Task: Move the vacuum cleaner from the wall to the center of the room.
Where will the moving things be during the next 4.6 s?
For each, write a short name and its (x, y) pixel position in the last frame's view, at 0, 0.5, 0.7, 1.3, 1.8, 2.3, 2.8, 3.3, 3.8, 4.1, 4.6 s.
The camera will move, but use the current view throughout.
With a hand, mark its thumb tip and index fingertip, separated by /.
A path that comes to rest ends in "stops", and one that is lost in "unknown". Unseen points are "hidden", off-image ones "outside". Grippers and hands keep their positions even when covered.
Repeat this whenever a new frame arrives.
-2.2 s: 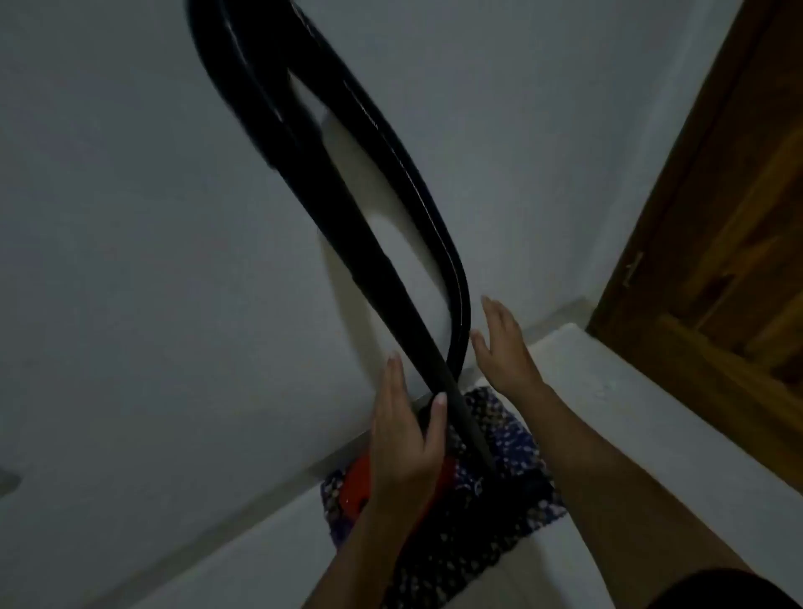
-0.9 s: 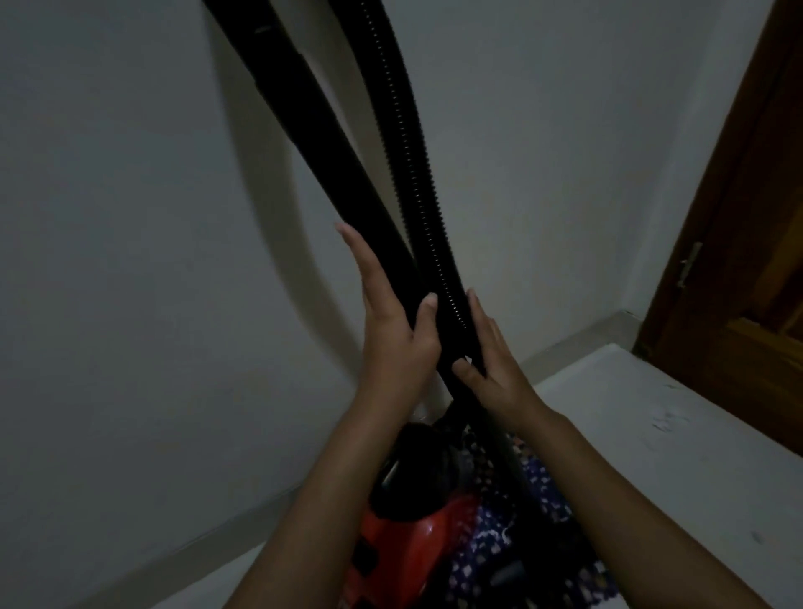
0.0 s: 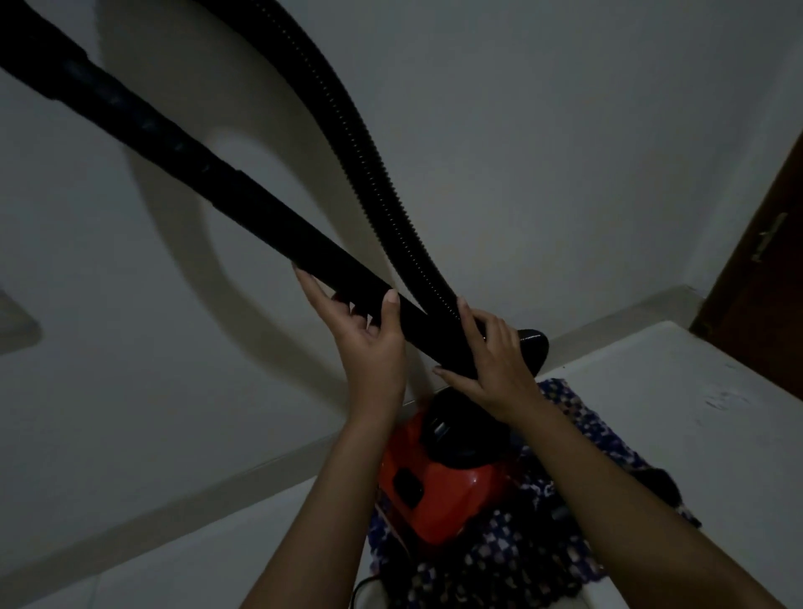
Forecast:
red and black vacuum canister: (445, 471) (457, 474) (456, 469) (436, 499) (215, 548) hidden hidden outside outside outside outside
black vacuum wand with hose and floor nozzle: (370, 295) (418, 316) (434, 307) (445, 175) hidden hidden hidden outside outside outside outside
left hand: (390, 291)/(301, 259) (463, 411)/(448, 381) (471, 423)/(461, 381) (464, 439)/(471, 384) (307, 369)/(410, 244) unknown
right hand: (431, 361)/(462, 288) (461, 353)/(472, 286) (473, 344)/(486, 277) (496, 272)/(516, 170) unknown

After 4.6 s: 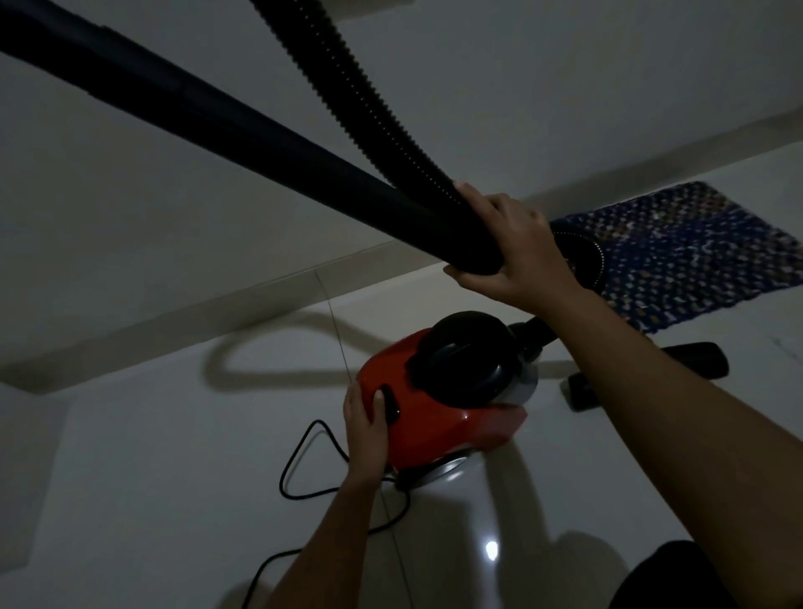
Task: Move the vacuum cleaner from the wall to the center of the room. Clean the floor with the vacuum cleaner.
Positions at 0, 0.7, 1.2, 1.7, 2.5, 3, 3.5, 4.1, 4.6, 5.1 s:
black vacuum wand with hose and floor nozzle: (408, 221) (402, 238) (395, 231) (423, 246) (549, 289) (604, 449) (550, 473) (496, 438) (626, 462) outside
left hand: (380, 389)/(367, 376) (375, 394)/(359, 379) (370, 343)/(341, 315) (391, 267)/(411, 230) (520, 296)/(522, 267) (665, 456)/(628, 476) (515, 498)/(575, 436) (476, 451)/(512, 404) (687, 457)/(705, 430) outside
right hand: (446, 265)/(459, 178) (433, 273)/(441, 194) (440, 278)/(443, 192) (452, 291)/(449, 207) (573, 301)/(596, 257) (622, 421)/(665, 442) (569, 439)/(603, 439) (549, 392)/(582, 390) (646, 402)/(677, 416) outside

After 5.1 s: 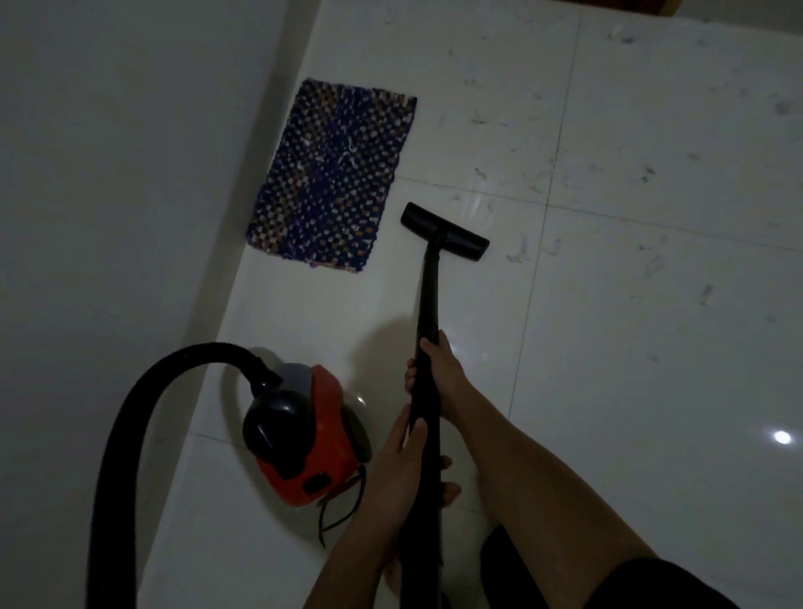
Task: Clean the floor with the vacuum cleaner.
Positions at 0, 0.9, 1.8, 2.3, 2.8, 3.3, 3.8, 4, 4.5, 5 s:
black vacuum wand with hose and floor nozzle: (425, 399) (444, 178) (410, 54) (361, 81) (347, 30) outside (344, 4) (354, 38) (417, 51) (446, 14)
left hand: (433, 419)/(432, 398) (457, 153)/(456, 140) (417, 26)/(409, 31) (362, 61)/(358, 67) (348, 4)/outside outside outside (352, 0)/outside (420, 16)/(421, 8) outside
right hand: (419, 346)/(420, 333) (437, 153)/(436, 150) (397, 39)/(406, 35) (352, 63)/(368, 59) (341, 18)/(360, 20) outside outside (358, 21)/(376, 29) (421, 43)/(434, 47) (449, 9)/(463, 12)

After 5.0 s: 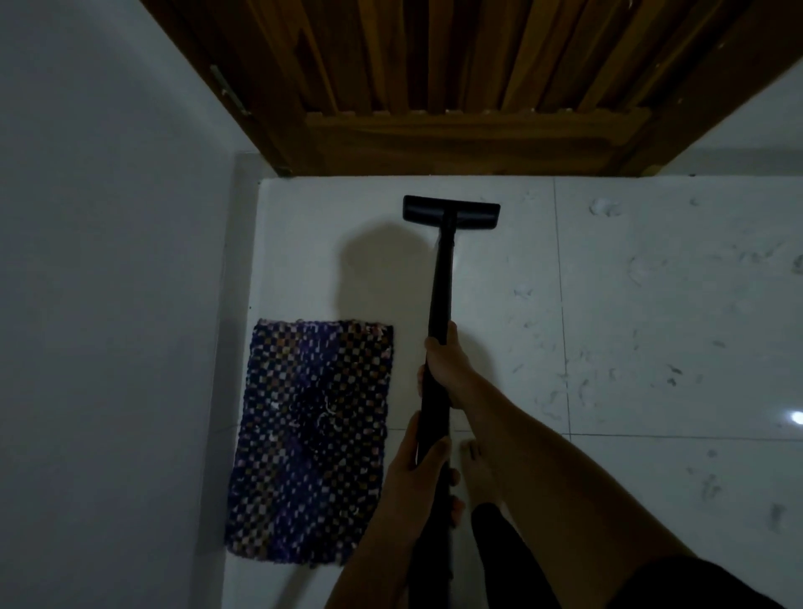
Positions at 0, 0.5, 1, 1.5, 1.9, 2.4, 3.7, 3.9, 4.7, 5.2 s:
black vacuum wand with hose and floor nozzle: (434, 404) (437, 368) (478, 447) (526, 387) (578, 431) (602, 376) (643, 608) outside outside outside
left hand: (451, 438)/(451, 409) (455, 390)/(458, 366) (496, 491)/(492, 450) (555, 416)/(552, 393) (618, 466)/(598, 432) (640, 403)/(643, 382) outside outside outside outside
right hand: (427, 342)/(441, 319) (428, 307)/(444, 287) (473, 378)/(486, 351) (517, 327)/(534, 305) (570, 362)/(583, 342) (591, 319)/(613, 299) (608, 516)/(621, 462) (610, 548)/(622, 492) outside outside

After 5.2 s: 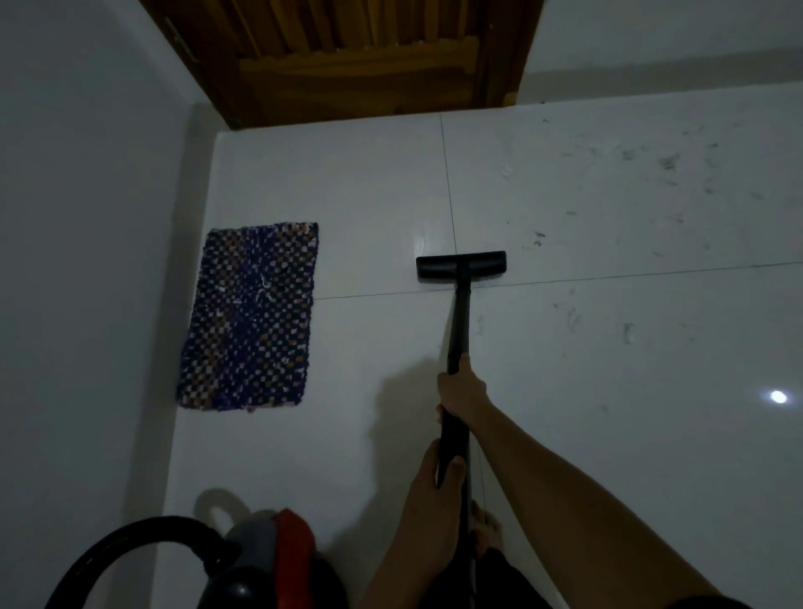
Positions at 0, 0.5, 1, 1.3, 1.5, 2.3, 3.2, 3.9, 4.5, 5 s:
black vacuum wand with hose and floor nozzle: (454, 433) (433, 542) outside (414, 542) (424, 456) (389, 269) (407, 479) outside (557, 596) (551, 450)
left hand: (460, 455)/(449, 430) (436, 594)/(439, 572) outside (410, 589)/(405, 549) (425, 469)/(412, 448) (380, 257)/(387, 260) (410, 505)/(406, 480) outside outside (575, 466)/(565, 445)
right hand: (443, 378)/(465, 350) (426, 472)/(455, 434) (401, 537)/(431, 496) (408, 475)/(434, 438) (415, 398)/(438, 369) (391, 245)/(414, 227) (401, 423)/(428, 391) (492, 604)/(525, 569) (544, 511)/(571, 482) (530, 393)/(551, 366)

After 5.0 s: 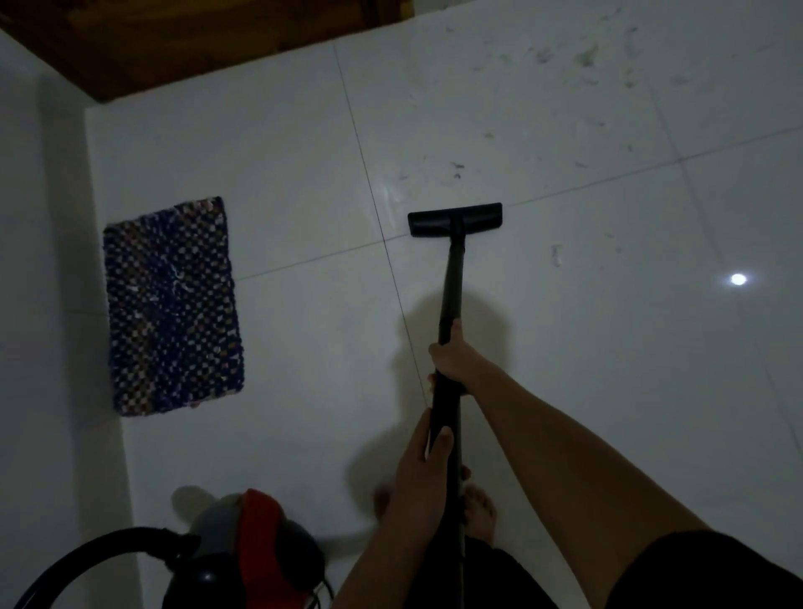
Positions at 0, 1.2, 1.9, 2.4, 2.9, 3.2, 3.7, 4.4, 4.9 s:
black vacuum wand with hose and floor nozzle: (445, 402) (426, 100) (445, 62) (504, 60) (517, 67) (500, 89) (482, 147) (530, 235) (517, 297)
left hand: (449, 421)/(448, 398) (427, 70)/(416, 82) (450, 27)/(441, 39) (512, 17)/(504, 19) (530, 21)/(531, 5) (509, 44)/(507, 46) (488, 109)/(486, 104) (549, 220)/(533, 219) (536, 294)/(522, 281)
right hand: (431, 347)/(455, 313) (415, 82)/(432, 67) (438, 40)/(456, 25) (494, 43)/(512, 32) (506, 61)/(523, 53) (493, 73)/(510, 65) (474, 127)/(493, 116) (520, 196)/(547, 179) (509, 254)/(536, 235)

